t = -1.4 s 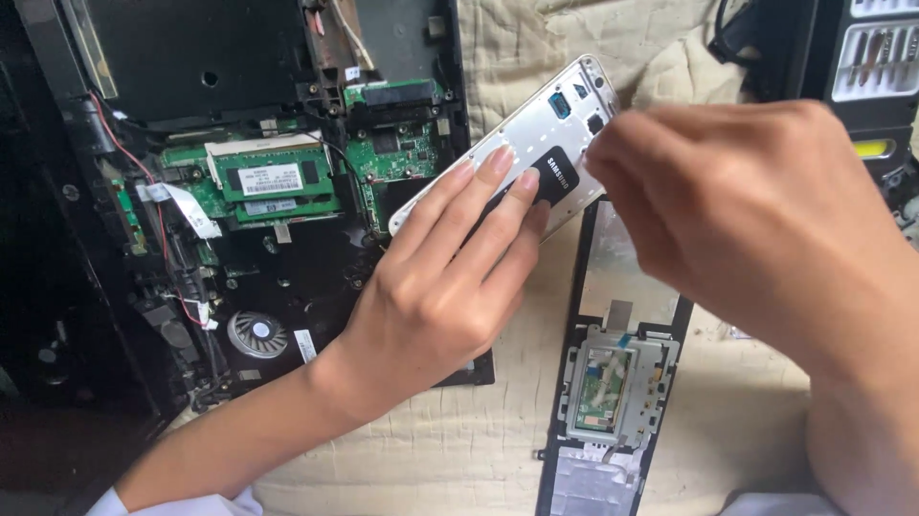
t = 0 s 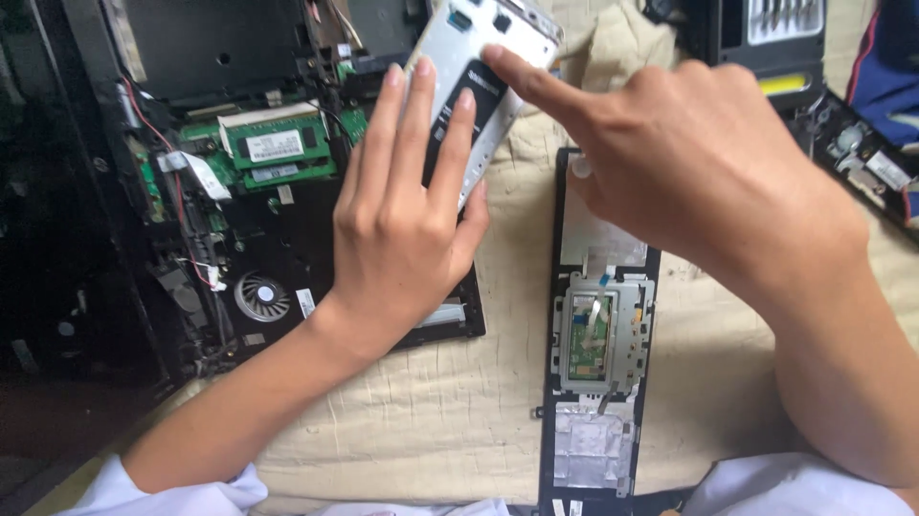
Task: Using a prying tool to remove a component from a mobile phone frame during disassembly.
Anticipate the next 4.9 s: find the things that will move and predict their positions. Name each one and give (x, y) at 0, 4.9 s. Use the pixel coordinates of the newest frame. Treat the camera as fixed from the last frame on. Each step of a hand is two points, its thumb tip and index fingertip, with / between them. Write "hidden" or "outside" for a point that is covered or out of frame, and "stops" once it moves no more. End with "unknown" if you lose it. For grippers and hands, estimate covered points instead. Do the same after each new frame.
left hand: (475, 180)/(462, 96) (477, 181)/(506, 115)

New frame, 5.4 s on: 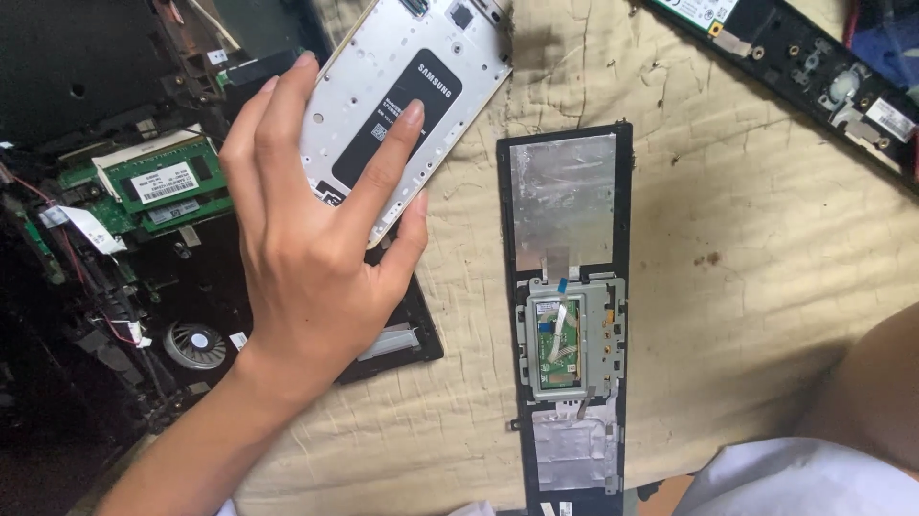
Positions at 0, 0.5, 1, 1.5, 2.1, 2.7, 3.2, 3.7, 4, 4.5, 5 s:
white Samsung phone frame: (402, 115) (407, 113) (405, 115) (409, 114) (386, 119) (370, 116) stops
white precision screwdriver: hidden outside (712, 11) outside (606, 45) (485, 150) (475, 164) (457, 170) (454, 169) (446, 174) (455, 202)
left hand: (411, 193)/(423, 115) (417, 199)/(421, 122) (413, 201)/(418, 125) (418, 202)/(420, 123) (420, 218)/(395, 200) (405, 208)/(385, 214) (382, 218)/(370, 218) (370, 219)/(353, 220) (367, 223)/(355, 222) (368, 217)/(344, 217) (369, 228)/(348, 227)

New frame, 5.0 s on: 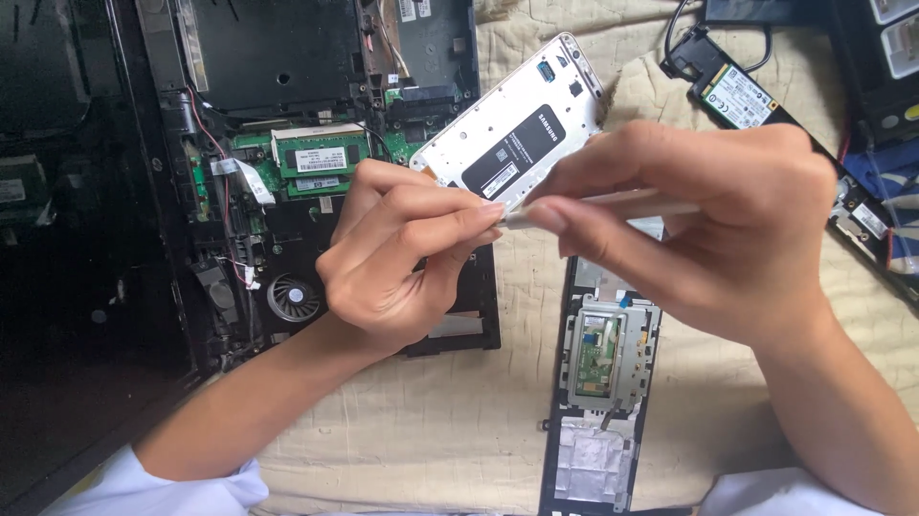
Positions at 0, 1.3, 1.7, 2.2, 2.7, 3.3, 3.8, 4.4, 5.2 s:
white precision screwdriver: (603, 208) (565, 192) (559, 192) (556, 192) (545, 195) (564, 183) (562, 182) (595, 188) (593, 188)
left hand: (500, 222)/(495, 215) (481, 221)/(476, 218) (475, 223)/(465, 218) (478, 225)/(468, 220) (495, 244)/(473, 204) (482, 219)/(467, 210) (483, 218)/(467, 205) (423, 183)/(433, 214) (462, 192)/(459, 185)
right hand: (541, 214)/(559, 205) (539, 189)/(531, 191) (539, 187)/(531, 189) (536, 183)/(530, 189) (538, 185)/(526, 188) (548, 171)/(544, 176) (541, 176)/(543, 178) (547, 191)/(566, 185) (541, 187)/(562, 185)

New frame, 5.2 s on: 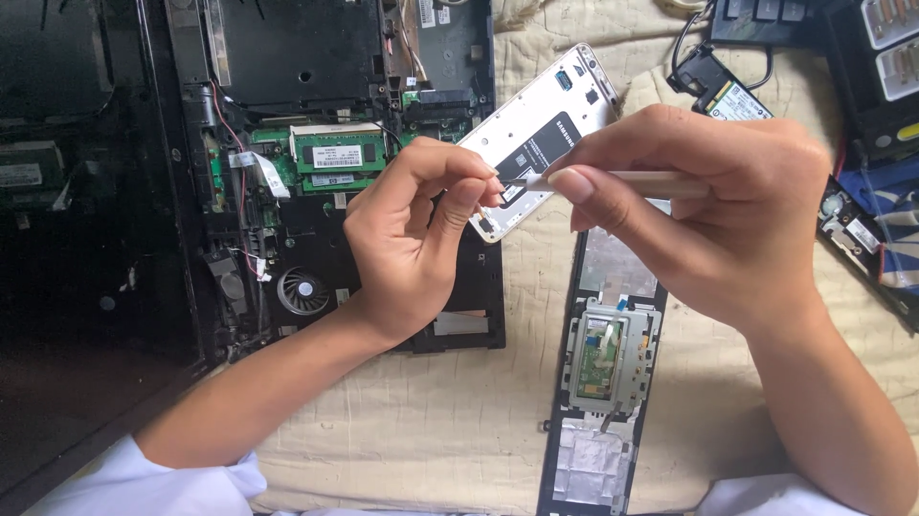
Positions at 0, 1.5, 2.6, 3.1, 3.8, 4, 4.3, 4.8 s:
white precision screwdriver: (610, 183) (589, 188) (587, 188) (582, 180) (577, 180) (578, 183) stops
left hand: (484, 185)/(482, 178) (470, 186)/(473, 223) (488, 204)/(468, 191) (486, 207)/(467, 195) (492, 208)/(476, 200) (496, 215)/(480, 204) (498, 214)/(483, 203) (504, 218)/(491, 202)
right hand: (561, 182)/(581, 180) (539, 196)/(553, 188) (541, 197)/(561, 195) (547, 181)/(550, 184) (543, 174)/(547, 184) (543, 174)/(552, 191) (542, 176)/(551, 193) (540, 179)/(545, 197)

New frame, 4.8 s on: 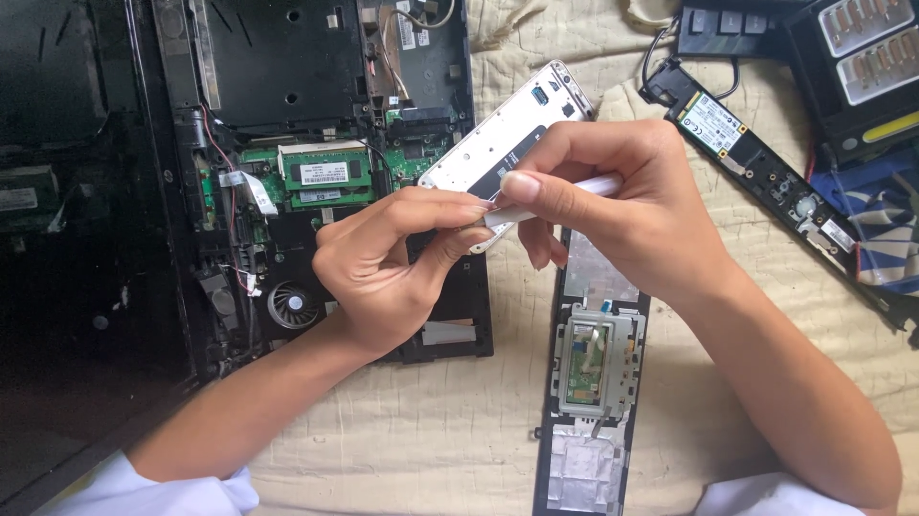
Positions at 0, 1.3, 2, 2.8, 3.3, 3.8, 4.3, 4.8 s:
white Samsung phone frame: (507, 153) (507, 153) (513, 170) (501, 175) stops
white precision screwdriver: (550, 202) (583, 128) (578, 114) (529, 135) (530, 135) (509, 147) stops
left hand: (485, 232)/(471, 218) (522, 293)/(514, 298) (515, 231)/(459, 137) (510, 226)/(456, 136) stops
right hand: (515, 195)/(522, 212) (542, 138)/(562, 123) (574, 130)/(560, 81) (528, 151)/(509, 116) (528, 149)/(509, 114) (528, 147)/(516, 120) (531, 149)/(511, 118) (524, 148)/(506, 113)

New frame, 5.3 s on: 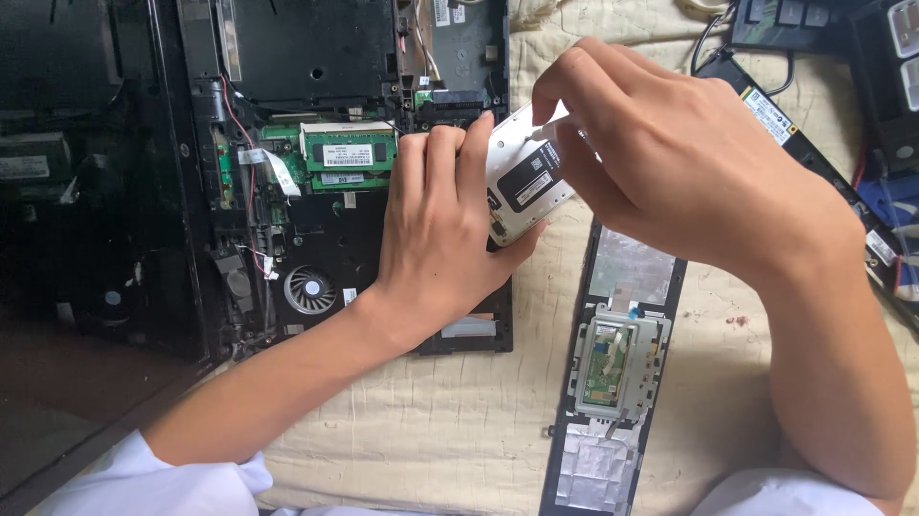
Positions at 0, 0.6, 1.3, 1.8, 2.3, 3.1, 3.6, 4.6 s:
white precision screwdriver: (550, 130) (561, 118) (569, 118) (580, 128) (566, 125) (569, 116) (553, 114) (536, 132)
right hand: (573, 130)/(555, 99) (528, 110)/(551, 80) (536, 113)/(569, 75) (557, 113)/(556, 88) (558, 127)/(557, 79) (562, 129)/(558, 88) (549, 120)/(554, 84) (546, 123)/(545, 93)

